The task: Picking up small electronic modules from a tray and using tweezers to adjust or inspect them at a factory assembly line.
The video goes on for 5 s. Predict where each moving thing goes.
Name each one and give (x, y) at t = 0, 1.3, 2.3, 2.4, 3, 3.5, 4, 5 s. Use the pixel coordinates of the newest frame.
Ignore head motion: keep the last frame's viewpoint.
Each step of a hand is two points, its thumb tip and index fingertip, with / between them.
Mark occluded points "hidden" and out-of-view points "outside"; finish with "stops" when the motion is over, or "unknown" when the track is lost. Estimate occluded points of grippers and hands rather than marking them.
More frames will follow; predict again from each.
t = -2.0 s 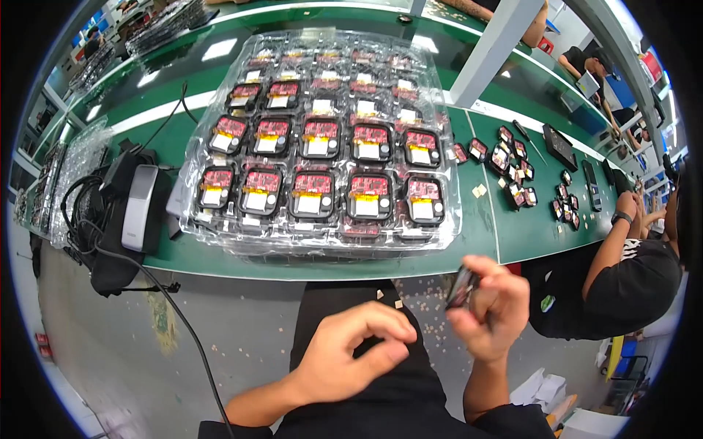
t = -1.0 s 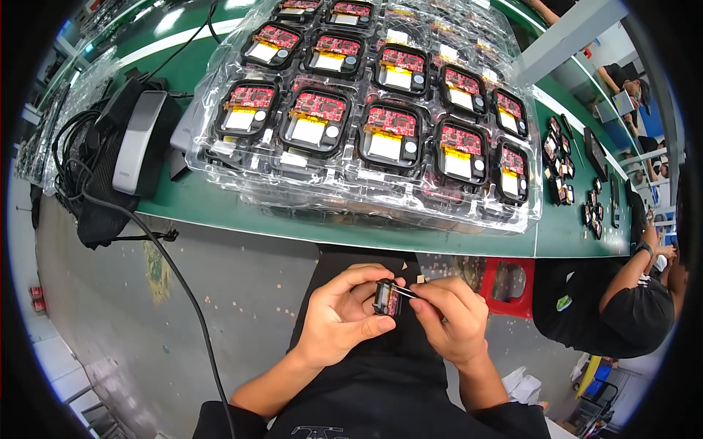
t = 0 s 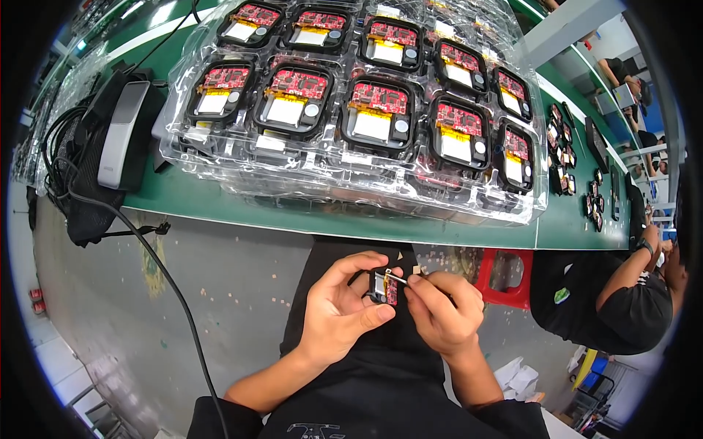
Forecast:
black module with red circuit board: (383, 288) (378, 326) (409, 1) (409, 2) (405, 9) (399, 4) stops
black module with red circuit board: (555, 182) (555, 182) (549, 185) (549, 185) (549, 188) (520, 242) (395, 287) (383, 284)
metal tweezers: (400, 281) hidden hidden hidden hidden (528, 283) (436, 305) (399, 274)
left hand: (391, 314)/(377, 259) (376, 361)/(371, 301) (401, 18)/(397, 4) (399, 18)/(396, 5) (359, 38)/(402, 10) (472, 292)/(511, 296) (408, 300)/(401, 262) (393, 313)/(378, 257)
right hand: (409, 287)/(414, 277) (469, 278)/(475, 272) (542, 191)/(554, 182) (542, 191)/(554, 182) (541, 190)/(553, 185) (495, 262)/(545, 239) (403, 309)/(425, 266) (405, 281)/(408, 270)

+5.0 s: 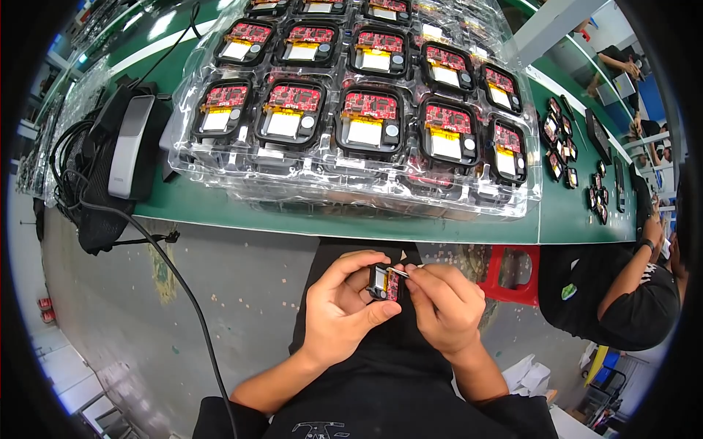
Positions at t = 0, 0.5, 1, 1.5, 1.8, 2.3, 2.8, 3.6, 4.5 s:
black module with red circuit board: (386, 283) (383, 281) (387, 281) (390, 280) (399, 325) (459, 21) (448, 25) (430, 4) (445, 31)
metal tweezers: (402, 273) (400, 273) (405, 273) (401, 272) (530, 220) (544, 182) stops
right hand: (408, 281)/(410, 269) (407, 281)/(410, 269) (415, 281)/(416, 271) (412, 284)/(412, 273) (519, 229)/(527, 216) (539, 178)/(549, 170) stops

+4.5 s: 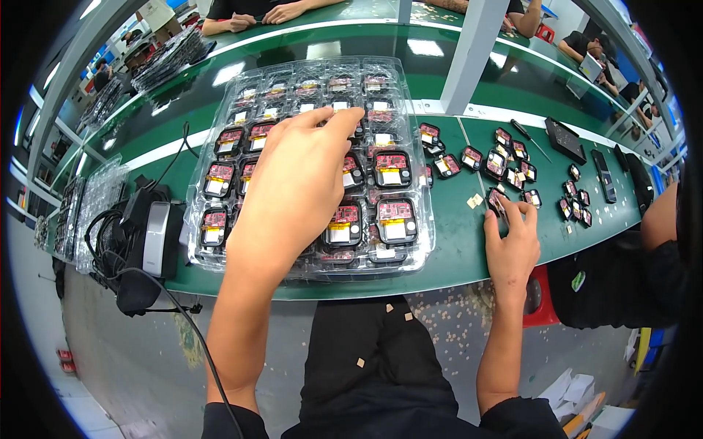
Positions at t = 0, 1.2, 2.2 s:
black module with red circuit board: (498, 202) (497, 215) (343, 332)
metal tweezers: (501, 214) (507, 218) (392, 330)
left hand: (338, 142)/(352, 114) (349, 147)/(359, 113) (342, 347)/(362, 310)
right hand: (492, 214)/(503, 200) (490, 212)/(505, 205) (380, 353)/(385, 314)

